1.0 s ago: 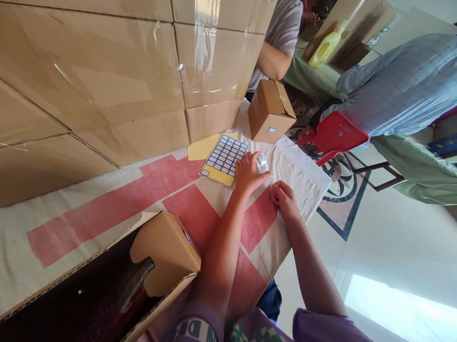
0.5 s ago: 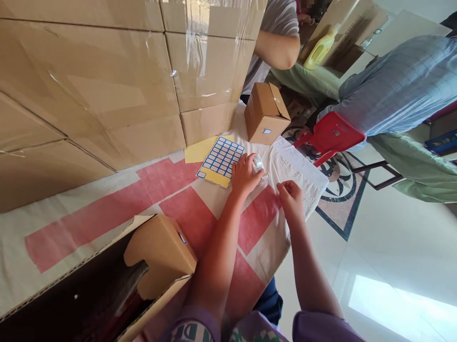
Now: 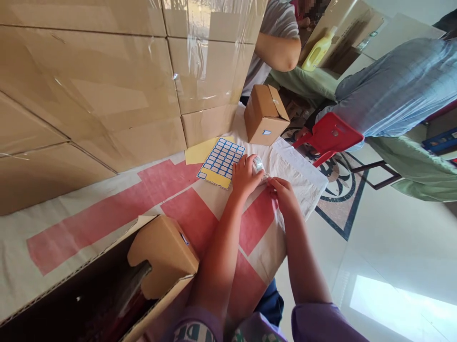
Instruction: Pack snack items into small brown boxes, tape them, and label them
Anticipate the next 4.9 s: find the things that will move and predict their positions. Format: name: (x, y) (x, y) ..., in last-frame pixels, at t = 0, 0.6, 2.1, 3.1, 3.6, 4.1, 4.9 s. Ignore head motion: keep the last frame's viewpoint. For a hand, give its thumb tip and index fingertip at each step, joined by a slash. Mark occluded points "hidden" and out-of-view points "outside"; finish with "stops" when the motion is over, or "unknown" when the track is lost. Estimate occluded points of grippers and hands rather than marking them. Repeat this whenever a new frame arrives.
small brown cardboard box: (109, 287) (109, 287) (109, 287) (102, 295) (107, 287) (104, 300) (97, 302)
strip of clear tape: (267, 179) (265, 180) hidden hidden hidden outside (83, 330)
right hand: (267, 178)/(269, 188) (263, 181)/(265, 189) outside/(144, 313) (135, 324)/outside (138, 313)/outside (140, 318)/outside (140, 322)/outside

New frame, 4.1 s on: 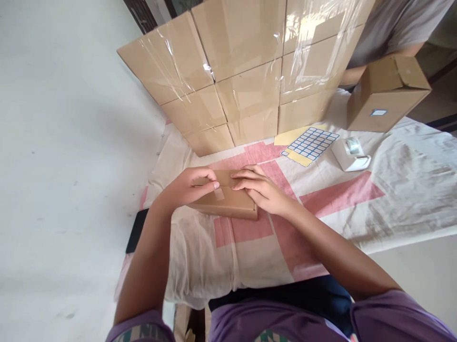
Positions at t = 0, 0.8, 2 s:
strip of clear tape: (218, 193) (226, 183) (223, 184)
left hand: (219, 184)/(213, 190) (224, 190)/(216, 187) (223, 199)/(216, 185)

